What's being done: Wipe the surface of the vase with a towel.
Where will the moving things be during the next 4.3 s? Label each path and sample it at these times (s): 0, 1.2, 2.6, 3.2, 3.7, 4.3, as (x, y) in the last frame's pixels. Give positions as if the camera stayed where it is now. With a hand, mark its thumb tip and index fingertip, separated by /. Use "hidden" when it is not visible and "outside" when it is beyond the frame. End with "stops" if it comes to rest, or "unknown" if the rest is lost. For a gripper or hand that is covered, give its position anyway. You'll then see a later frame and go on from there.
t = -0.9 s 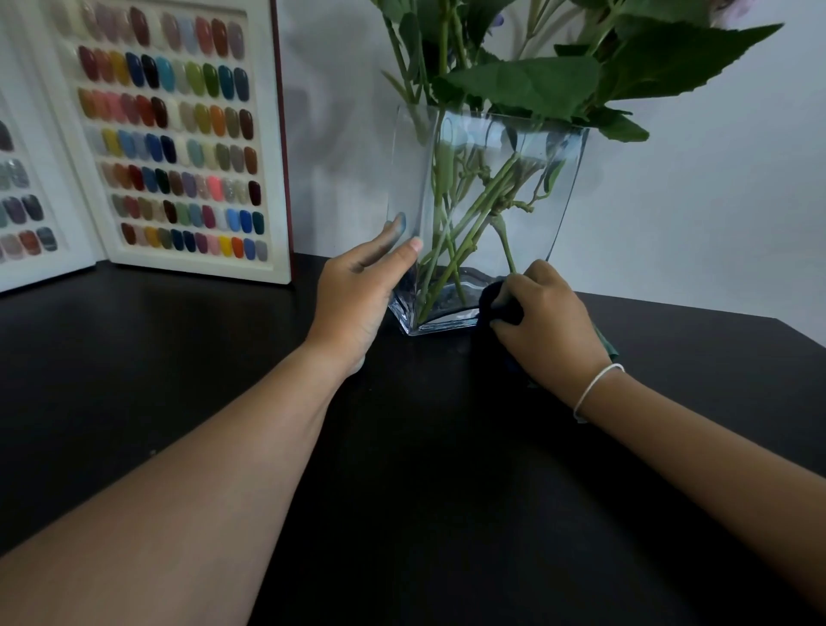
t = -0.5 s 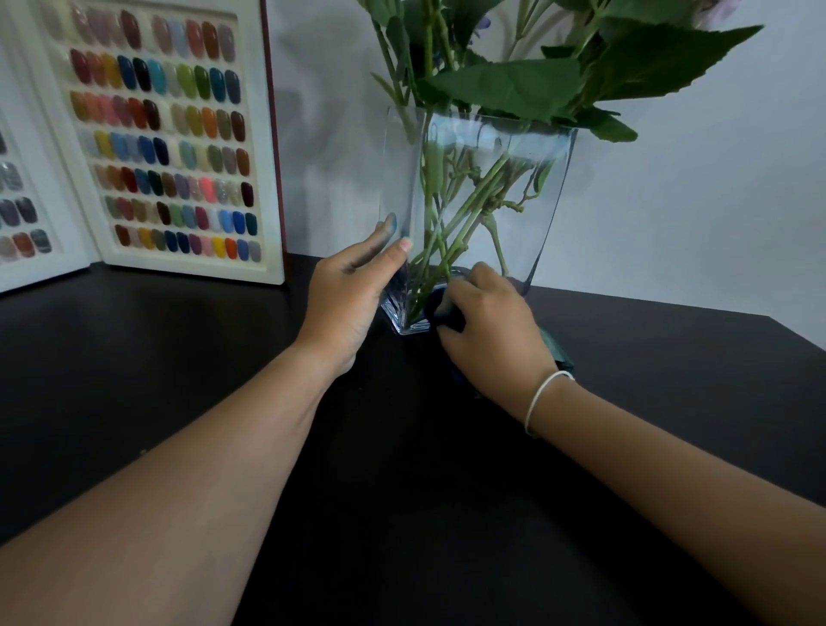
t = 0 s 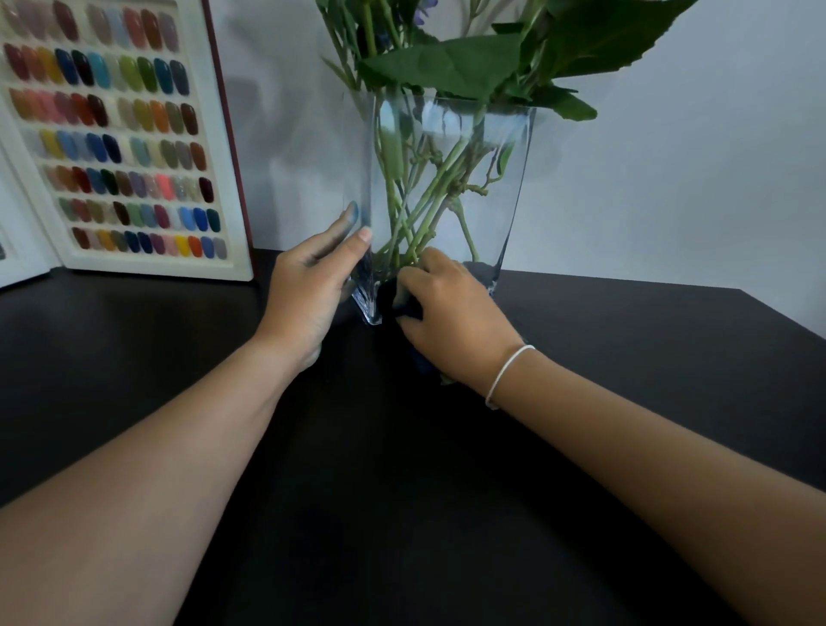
dark blue towel: (408, 318) (639, 318) (639, 318) (618, 302) (469, 295) (387, 305)
left hand: (370, 234)/(359, 209) (381, 243)/(358, 199) (342, 245)/(345, 209) (339, 248)/(346, 210) (324, 236)/(347, 218) (288, 213)/(352, 223)
right hand: (409, 304)/(402, 297) (502, 268)/(492, 229) (505, 285)/(488, 236) (562, 302)/(575, 262) (454, 303)/(453, 283) (354, 298)/(350, 290)

